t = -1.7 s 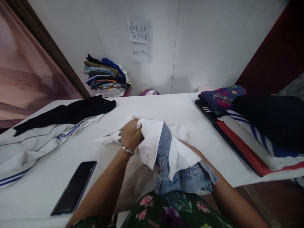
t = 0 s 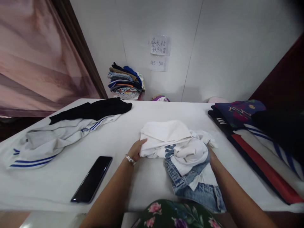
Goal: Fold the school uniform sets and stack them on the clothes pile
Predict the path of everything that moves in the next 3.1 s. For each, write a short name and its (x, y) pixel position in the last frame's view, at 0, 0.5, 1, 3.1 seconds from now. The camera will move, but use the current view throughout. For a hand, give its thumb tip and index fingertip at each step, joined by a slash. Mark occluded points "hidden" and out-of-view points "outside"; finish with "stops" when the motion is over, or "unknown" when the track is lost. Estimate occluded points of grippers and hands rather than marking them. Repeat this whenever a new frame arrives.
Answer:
left hand: (148, 139)/(150, 137) (147, 138)/(150, 137) (136, 134)/(147, 133) (168, 144)/(167, 132)
right hand: (197, 145)/(194, 143) (184, 145)/(178, 132) (180, 121)/(178, 124) (197, 139)/(195, 138)

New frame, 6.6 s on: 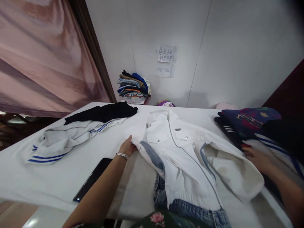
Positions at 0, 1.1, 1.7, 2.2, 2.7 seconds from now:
white jacket with denim trim: (183, 158) (174, 156) stops
left hand: (134, 136)/(137, 137) (109, 141)/(109, 139) (123, 127)/(123, 126) (135, 129)/(135, 130) unknown

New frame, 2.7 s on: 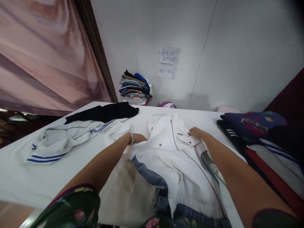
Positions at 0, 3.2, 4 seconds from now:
white jacket with denim trim: (176, 160) (171, 160) (170, 154)

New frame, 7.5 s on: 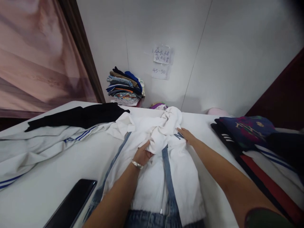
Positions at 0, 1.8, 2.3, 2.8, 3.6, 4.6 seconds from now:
white jacket with denim trim: (154, 166) (156, 165) (153, 167) (152, 163) (154, 157) (156, 157)
left hand: (150, 140)/(153, 137) (172, 133)/(169, 133) (167, 136)/(163, 134) (168, 140)/(162, 134) (167, 141)/(162, 132) (169, 146)/(163, 136)
right hand: (177, 129)/(178, 130) outside outside (182, 134)/(182, 132) (173, 117)/(173, 115) (170, 131)/(171, 129)

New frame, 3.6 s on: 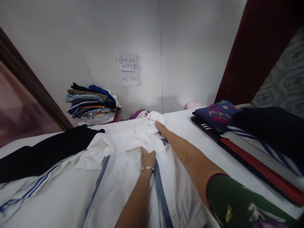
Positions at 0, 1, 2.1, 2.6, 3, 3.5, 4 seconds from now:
white jacket with denim trim: (145, 174) (148, 173) (146, 183) (144, 190) (144, 192) (146, 190) (142, 185)
left hand: (155, 151)/(147, 144) (157, 156)/(149, 147) (158, 153)/(149, 148) (162, 164)/(158, 156) (160, 174)/(159, 164) (156, 163)/(153, 162) (130, 142)/(136, 140)
right hand: (155, 123)/(155, 121) (156, 139)/(157, 136) outside/(195, 217) outside outside outside/(168, 205) (167, 196)/(164, 177)

